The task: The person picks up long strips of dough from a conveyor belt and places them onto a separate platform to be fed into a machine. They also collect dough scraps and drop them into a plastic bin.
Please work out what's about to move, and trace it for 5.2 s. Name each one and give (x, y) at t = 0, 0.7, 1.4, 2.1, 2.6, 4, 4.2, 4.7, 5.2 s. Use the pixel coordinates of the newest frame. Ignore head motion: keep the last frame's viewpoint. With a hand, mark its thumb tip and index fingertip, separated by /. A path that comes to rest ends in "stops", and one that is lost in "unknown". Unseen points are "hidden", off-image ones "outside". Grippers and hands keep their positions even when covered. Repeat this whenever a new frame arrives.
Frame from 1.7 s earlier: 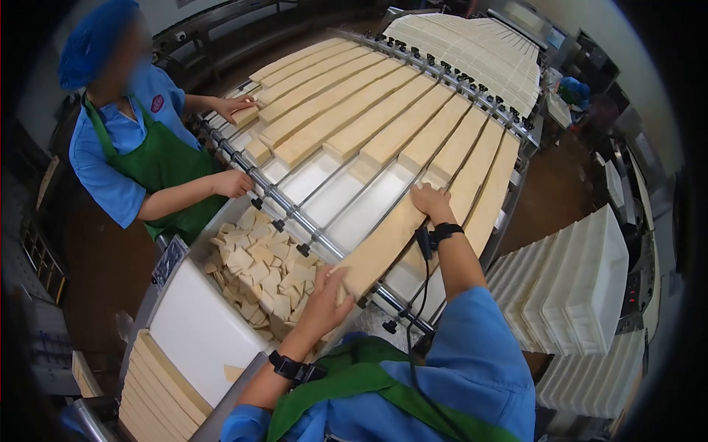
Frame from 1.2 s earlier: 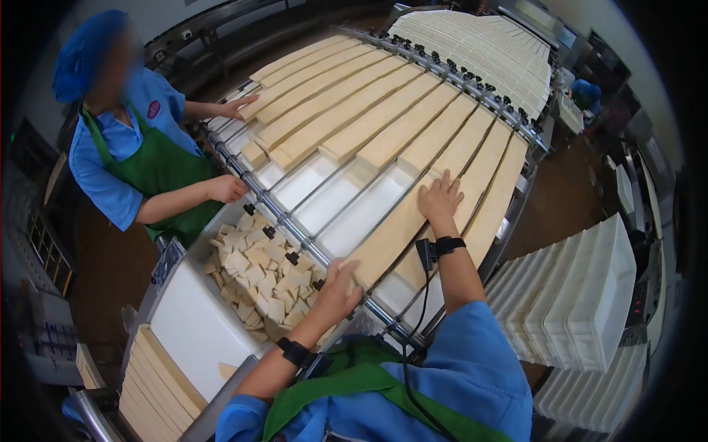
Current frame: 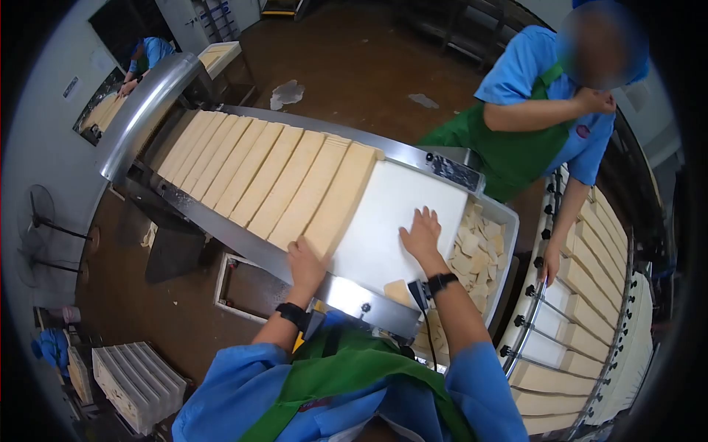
long dough strip: (342, 201) (361, 218) (520, 328) (544, 352) (560, 357) stops
long dough strip: (288, 186) (288, 186) (288, 186) (288, 186) (288, 186) (288, 186) (288, 186) (288, 186) (340, 198)
left hand: (338, 256)/(303, 238) (346, 257)/(320, 229) (498, 336)/(518, 304) (534, 347)/(543, 335) (275, 389)/(272, 381) (375, 316)/(370, 316) (356, 332)/(352, 332) (335, 328)/(335, 330) (329, 256)/(299, 234)
right hand: (402, 230)/(418, 210) (385, 177)/(411, 165) (557, 333)/(560, 349) (550, 354)/(560, 356) (443, 420)/(438, 413) (411, 410)/(411, 410) (420, 404)/(421, 405) (448, 352)/(448, 350) (378, 200)/(393, 184)

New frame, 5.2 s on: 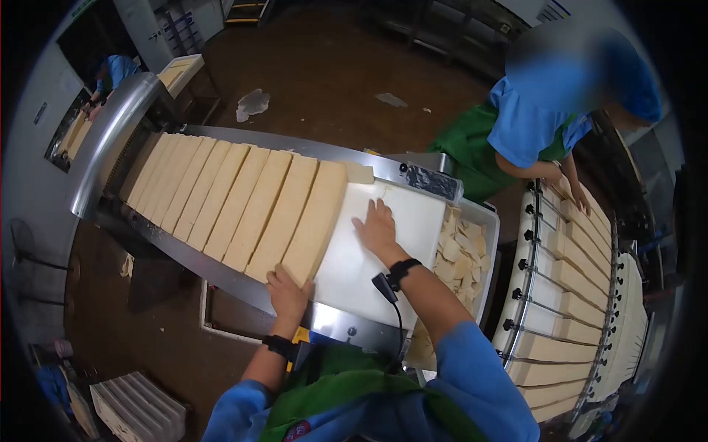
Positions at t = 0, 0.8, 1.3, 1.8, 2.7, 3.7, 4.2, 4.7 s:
long dough strip: (315, 222) (415, 255) (543, 322) (560, 327) (567, 333) (556, 343) stops
long dough strip: (258, 210) (258, 210) (258, 210) (258, 210) (258, 210) (298, 216) (345, 235) (498, 289)
left hand: (310, 284)/(277, 264) (358, 307)/(345, 272) (492, 326)/(509, 294) (532, 320)/(547, 298) (442, 308)/(446, 290) (297, 269)/(265, 258) (325, 282)/(301, 256) (448, 304)/(459, 270)
right hand: (355, 220)/(369, 201) (421, 224)/(451, 219) (557, 306)/(562, 319) (562, 321)/(559, 324) (527, 314)/(529, 306) (311, 194)/(327, 172) (367, 197)/(394, 187) (528, 277)/(544, 288)

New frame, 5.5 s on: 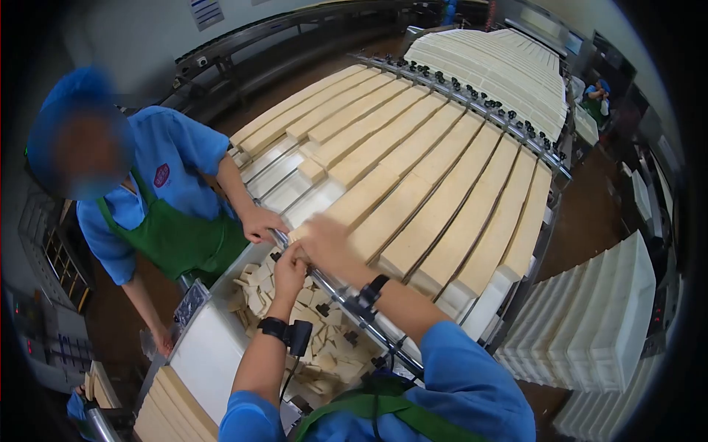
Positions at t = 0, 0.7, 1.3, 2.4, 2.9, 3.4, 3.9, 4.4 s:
long dough strip: (345, 207) (364, 200) (341, 218) hidden hidden hidden hidden hidden
long dough strip: (184, 416) (184, 416) (184, 416) (192, 402) (196, 404) (229, 373) (410, 364) (480, 323)
left hand: (299, 259)/(299, 242) (284, 394)/(270, 382) (282, 412)/(272, 400) (219, 428)/(205, 437) (223, 429)/(208, 435) (239, 414)/(216, 403) (358, 412)/(365, 394) (444, 365)/(461, 350)
right hand: (306, 242)/(309, 226) (301, 255)/(303, 249) (306, 296)/(300, 285) (200, 399)/(186, 385) (168, 391)/(162, 373) (213, 343)/(228, 321) (468, 302)/(489, 295) (488, 286)/(506, 270)

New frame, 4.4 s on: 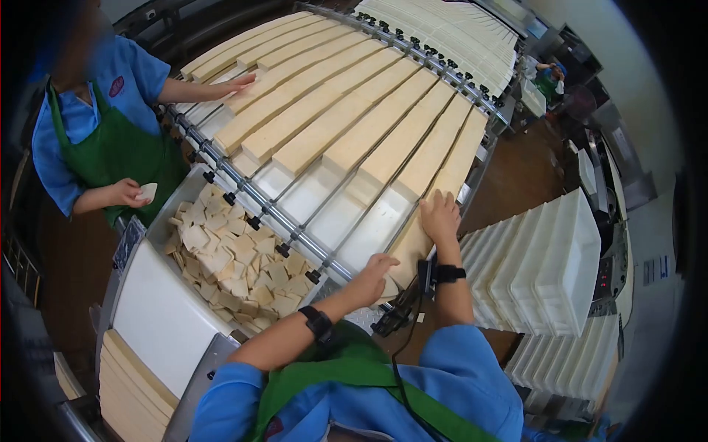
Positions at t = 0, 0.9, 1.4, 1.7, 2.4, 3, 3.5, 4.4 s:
long dough strip: (415, 238) (414, 218) (414, 218) (414, 218) (414, 218) (414, 218) hidden hidden
long dough strip: (137, 385) (137, 385) (137, 385) (137, 385) (137, 385) (137, 385) (143, 356) (147, 350)
left hand: (382, 281)/(398, 263) (254, 256)/(242, 244) (283, 299)/(275, 287) (247, 247)/(235, 230) (276, 258)/(257, 251) (254, 280)/(249, 271) (164, 390)/(160, 404) (164, 384)/(154, 390)
right hand: (421, 204)/(439, 190) (338, 294)/(332, 268) (339, 292)/(330, 269) (340, 293)/(334, 272) (338, 292)/(331, 275) (293, 268)/(286, 259) (169, 334)/(166, 330) (118, 331)/(110, 305)

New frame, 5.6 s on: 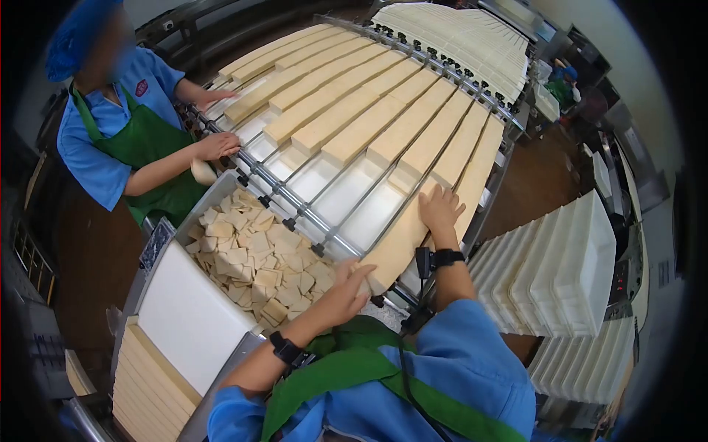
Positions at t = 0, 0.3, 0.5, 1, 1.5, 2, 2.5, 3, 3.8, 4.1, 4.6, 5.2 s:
long dough strip: (400, 243) (432, 201) (433, 206) (428, 205) (400, 218) (400, 218) (400, 218) (400, 218) (400, 218) hidden hidden hidden
small dough scrap: hidden (382, 268) (342, 266) hidden hidden hidden hidden hidden hidden hidden hidden hidden
long dough strip: (164, 370) (164, 370) (164, 370) (164, 370) (164, 370) (164, 350) (173, 348) (212, 295) (358, 230) (372, 217) (383, 208) (398, 193)
left hand: (365, 295)/(374, 266) (370, 280)/(380, 252) (339, 280)/(337, 243) (255, 309)/(233, 290) (198, 381)/(184, 383) (197, 382)/(183, 390) (199, 381)/(184, 387) (215, 342)/(189, 330) (332, 287)/(318, 251) (349, 269)/(336, 237) (357, 258)/(356, 227) (252, 312)/(248, 302)
right hand: (421, 196)/(438, 187) (387, 248)/(389, 228) (384, 272)/(375, 263) (379, 267)/(374, 259) (376, 253)/(375, 251) (164, 326)/(152, 306) (145, 325)/(138, 302) (213, 253)/(234, 229) (394, 176)/(404, 178) (403, 171)/(415, 166) (388, 185)/(398, 172) (338, 250)/(336, 240)

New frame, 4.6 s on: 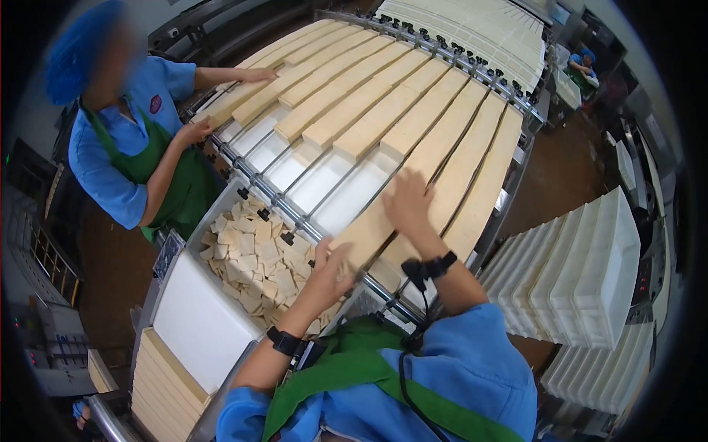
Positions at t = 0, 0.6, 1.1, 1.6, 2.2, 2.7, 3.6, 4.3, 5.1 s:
long dough strip: (378, 223) (393, 208) (390, 201) (390, 201) (390, 201) (390, 201) hidden hidden hidden
long dough strip: (175, 368) (175, 368) (175, 368) (175, 368) (175, 368) (175, 368) (181, 359) (192, 353) (287, 253)
left hand: (350, 276)/(349, 245) (254, 323)/(250, 313) (258, 342)/(256, 334) (265, 347)/(258, 334) (266, 347)/(258, 336) (236, 365)/(235, 356) (208, 391)/(197, 399) (211, 390)/(196, 395) (251, 314)/(221, 287)
right hand: (389, 194)/(400, 179) (332, 267)/(330, 256) (335, 255)/(334, 237) (329, 258)/(339, 229) (331, 255)/(345, 229) (340, 246)/(352, 218) (189, 349)/(185, 346) (158, 342)/(149, 320) (309, 195)/(345, 181)

